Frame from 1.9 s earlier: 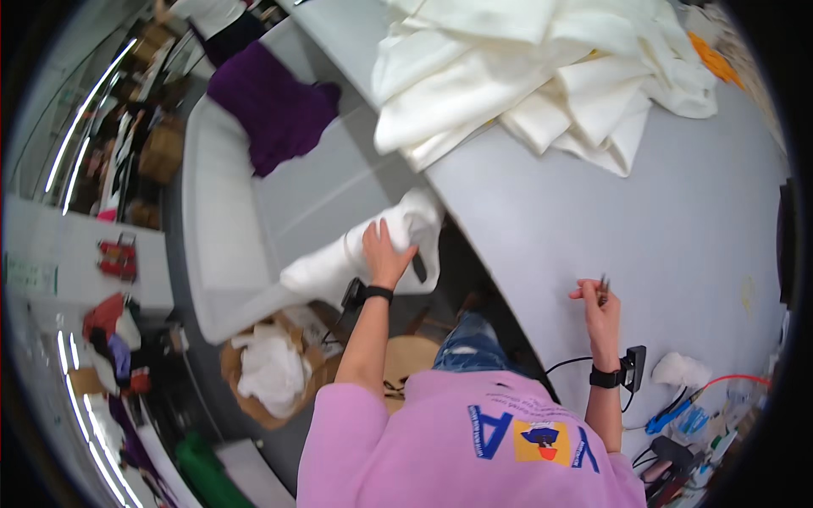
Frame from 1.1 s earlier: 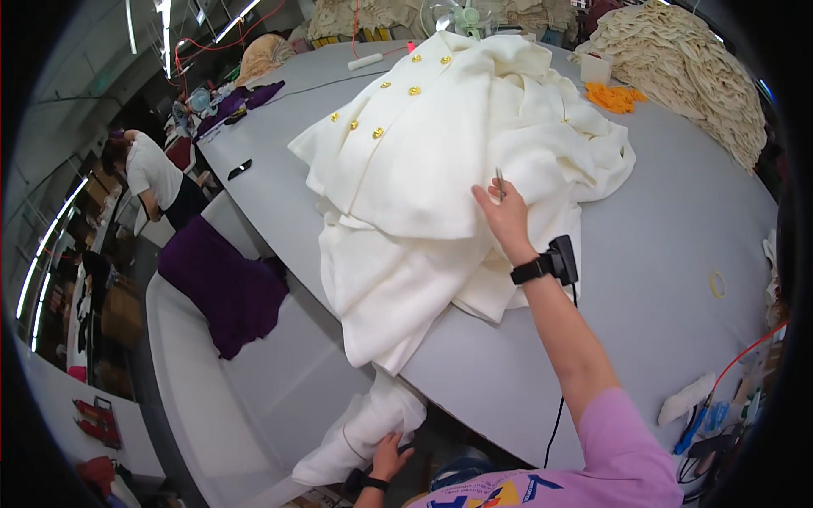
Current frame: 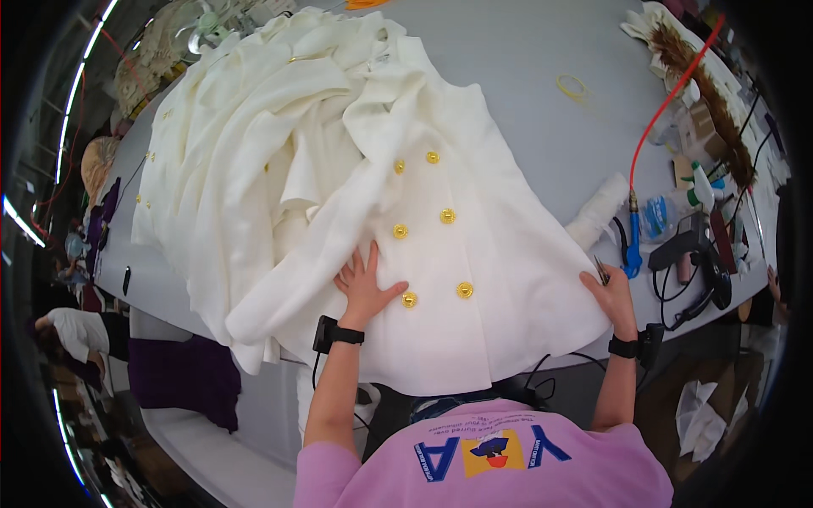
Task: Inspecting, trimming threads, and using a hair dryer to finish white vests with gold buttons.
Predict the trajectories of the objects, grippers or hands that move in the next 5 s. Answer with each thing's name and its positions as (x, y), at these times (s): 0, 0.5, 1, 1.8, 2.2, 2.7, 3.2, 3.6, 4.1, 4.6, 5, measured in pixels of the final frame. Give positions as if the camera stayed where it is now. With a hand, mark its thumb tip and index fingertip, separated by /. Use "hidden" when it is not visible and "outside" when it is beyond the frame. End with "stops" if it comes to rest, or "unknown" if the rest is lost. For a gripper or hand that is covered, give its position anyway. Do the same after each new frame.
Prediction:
white vest with gold buttons: (438, 229) (439, 212) (440, 226) (433, 227) (433, 227) (433, 227) (433, 227) (429, 227) (434, 224) (444, 219) (440, 231)
blue-handled thread snips: (601, 272) (569, 232) (585, 232) (557, 410) (557, 404) (557, 395) (556, 382) (508, 346) (538, 303) (528, 288) (518, 320)
left hand: (402, 288)/(371, 245) (398, 266)/(366, 231) (396, 309)/(378, 267) (390, 463)/(399, 453) (375, 472)/(382, 464) (365, 469)/(371, 459) (400, 372)/(393, 360) (324, 349)/(329, 336) (289, 281)/(293, 281) (430, 309)/(437, 305) (478, 312)/(478, 304)
right hand: (582, 278)/(584, 274) (561, 240)/(572, 212) (573, 230)/(586, 218) (550, 403)/(547, 417) (538, 434)/(530, 447) (524, 459)/(518, 470) (541, 366)/(530, 367) (505, 345)/(500, 341) (523, 301)/(520, 295) (506, 297)/(511, 293) (496, 330)/(497, 322)

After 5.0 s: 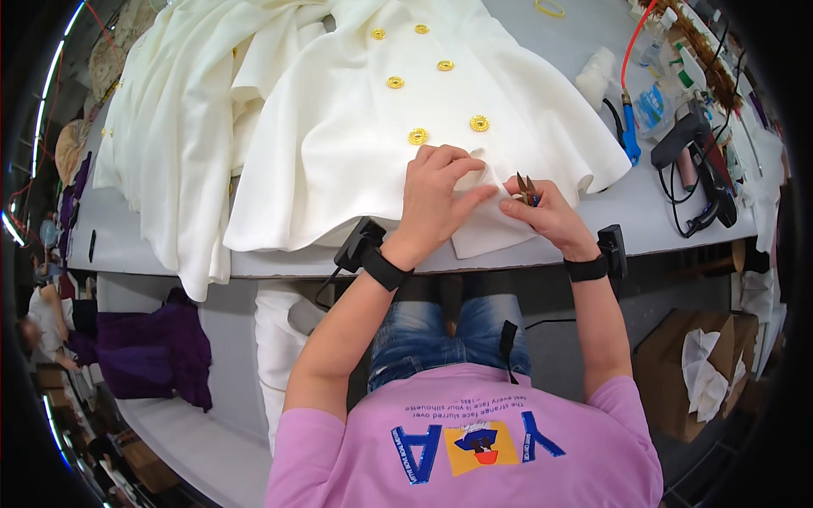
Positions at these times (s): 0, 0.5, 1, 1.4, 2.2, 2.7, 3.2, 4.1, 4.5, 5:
white vest with gold buttons: (422, 102) (416, 105) (416, 110) (428, 103) (432, 112) (475, 138) (471, 148) (497, 143) (448, 141) (450, 139)
blue-handled thread snips: (527, 192) (530, 189) (499, 224) (523, 217) (636, 184) (731, 173) (650, 179) (709, 190) (626, 173) (503, 180)
left hand: (477, 180)/(476, 167) (460, 184)/(460, 192) (469, 195)/(469, 203) (465, 257)/(463, 260) (423, 194)/(442, 151) (258, 149)/(266, 154) (301, 129)/(297, 107) (415, 201)/(421, 175) (422, 174)/(417, 159) (469, 208)/(466, 182)
right hand: (501, 203)/(500, 201) (506, 206)/(514, 186) (493, 231)/(506, 216) (515, 217)/(526, 209) (623, 172)/(618, 181) (716, 154)/(713, 159) (637, 179)/(632, 170) (697, 175)/(687, 173) (618, 169)/(623, 174) (488, 180)/(488, 166)

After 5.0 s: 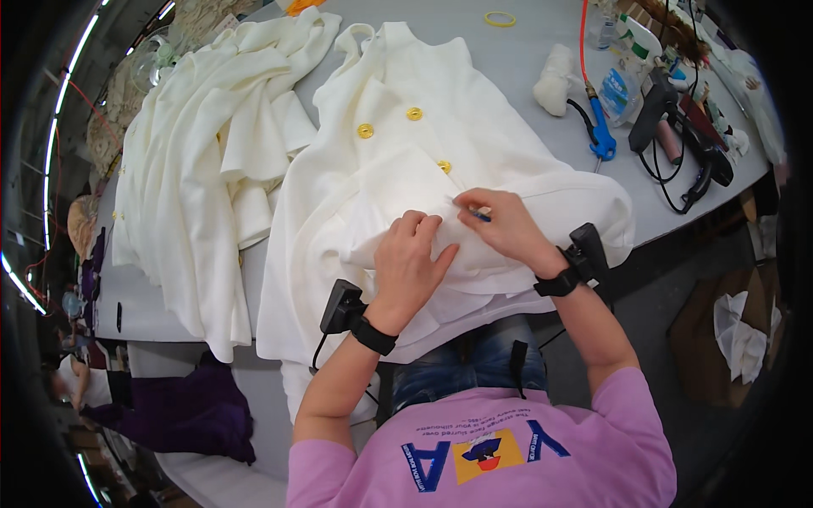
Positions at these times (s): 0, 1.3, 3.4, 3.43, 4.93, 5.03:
blue-handled thread snips: (475, 212) (503, 213) (473, 226) (472, 225) (458, 242) (459, 242)
left hand: (448, 246)/(439, 224) (432, 230)/(430, 230) (433, 248)/(420, 224) (434, 249)/(420, 224) (436, 261)/(425, 246) (443, 259)/(429, 241)
right hand: (460, 216)/(459, 202) (483, 219)/(488, 218) (468, 230)/(482, 227) (466, 229)/(481, 227) (447, 249)/(454, 241) (449, 249)/(453, 247)

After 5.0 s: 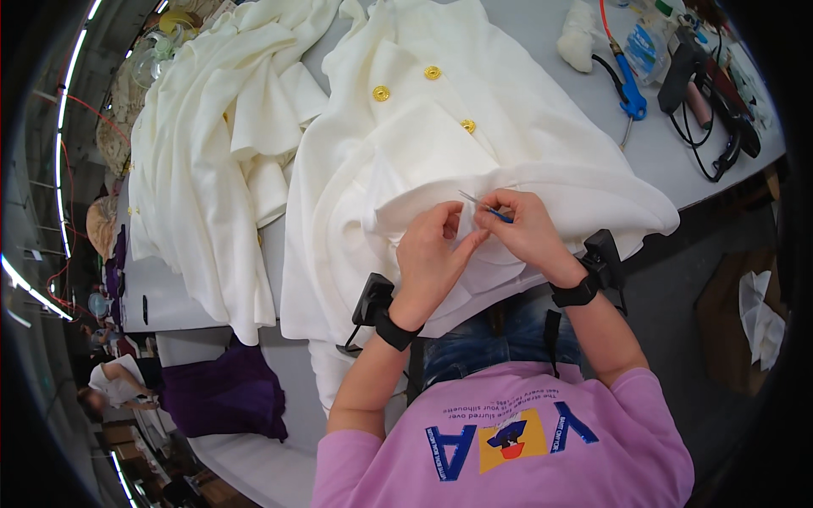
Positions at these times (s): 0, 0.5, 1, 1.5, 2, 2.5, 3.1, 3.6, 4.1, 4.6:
white vest with gold buttons: (445, 159) (445, 158) (444, 157) (445, 154) (432, 168) (417, 172) (428, 165) (412, 173) (401, 181) (400, 182)
blue-handled thread snips: (489, 208) (502, 198) (492, 194) (483, 198) (545, 166) (576, 149) (432, 156) (459, 156) (484, 217) (476, 180)
left hand: (472, 227)/(457, 208) (448, 214)/(456, 212) (450, 207)/(442, 195) (445, 208)/(460, 204) (360, 269)/(340, 245) (408, 241)/(395, 215) (396, 244)/(406, 230) (373, 218)/(360, 191) (393, 210)/(381, 182) (392, 225)/(399, 202)
right hand: (478, 216)/(482, 213) (484, 201)/(483, 195) (478, 199)/(473, 171) (469, 211)/(476, 195) (534, 164)/(540, 148) (542, 133)/(543, 119) (425, 172)/(428, 168) (451, 168)/(443, 178) (436, 215)/(440, 198) (433, 209)/(437, 197)

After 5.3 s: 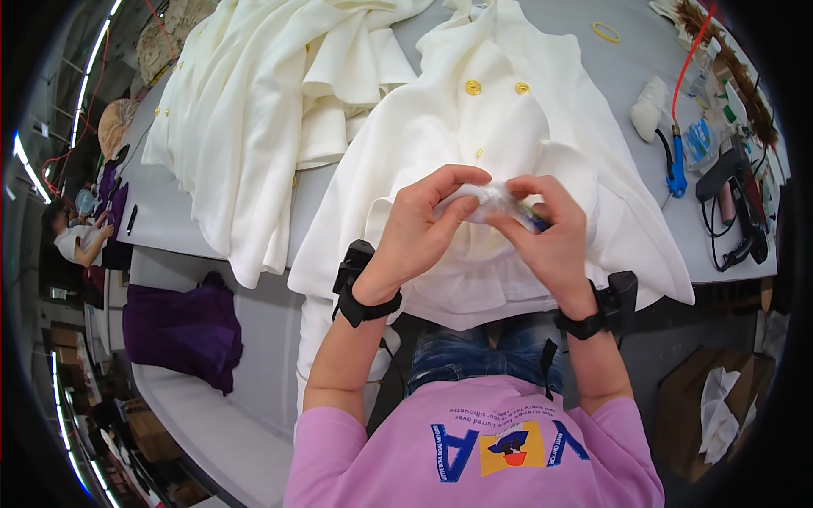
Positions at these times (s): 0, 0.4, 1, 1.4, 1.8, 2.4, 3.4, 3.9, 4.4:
white vest with gold buttons: (493, 168) (490, 170) (488, 168) (488, 169) (492, 169) (491, 168) (464, 189) (486, 170) (489, 173)
blue-handled thread snips: (526, 212) (526, 181) (528, 200) (518, 176) (530, 171) (524, 200) (654, 155) hidden hidden
left hand: (469, 200)/(480, 180) (463, 195)/(478, 182) (459, 189)/(473, 177) (484, 196)/(481, 178) (498, 211)/(491, 197) (484, 185)/(476, 193) (401, 268)/(387, 228) (293, 153)/(276, 134) (340, 271)/(317, 238)
right hand: (502, 207)/(514, 185) (504, 187)/(501, 199) (493, 193)/(499, 185) (497, 181)/(497, 189) (504, 180)/(502, 187) (515, 208)/(524, 197) (617, 157)/(625, 135) (649, 97)/(649, 96) (592, 211)/(578, 193)

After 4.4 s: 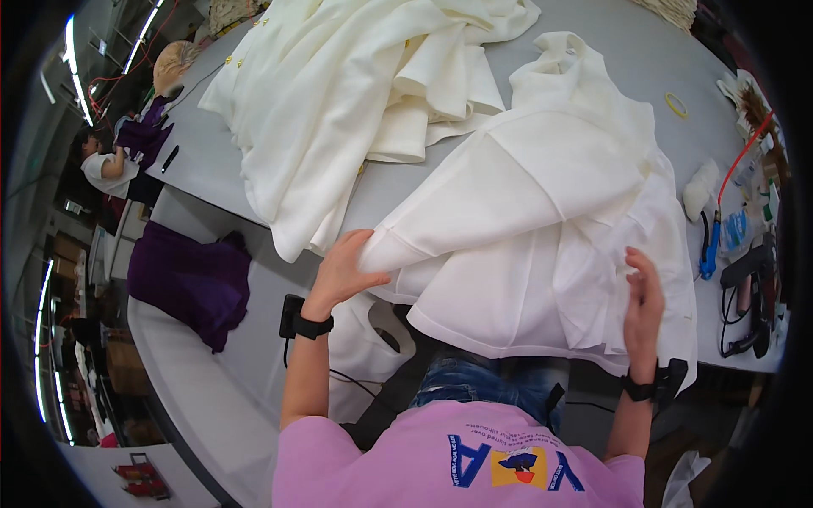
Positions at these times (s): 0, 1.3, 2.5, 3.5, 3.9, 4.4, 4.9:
white vest with gold buttons: (553, 216) (561, 191) (569, 202) (610, 212) (613, 225) stops
blue-handled thread snips: hidden (699, 317) (742, 307) (658, 307) (690, 313) (649, 325) (654, 346)
left hand: (386, 271)/(371, 232) (393, 248)/(399, 236) (592, 303)/(613, 289) (589, 273)/(596, 270) (561, 252)/(555, 239) (576, 284)/(568, 276) (540, 271)/(548, 265)
right hand: (636, 276)/(628, 256) (704, 310)/(711, 296) (735, 291)/(736, 281) (646, 297)/(649, 294) (678, 303)/(672, 310) (626, 323)/(631, 312) (627, 348)/(642, 343)

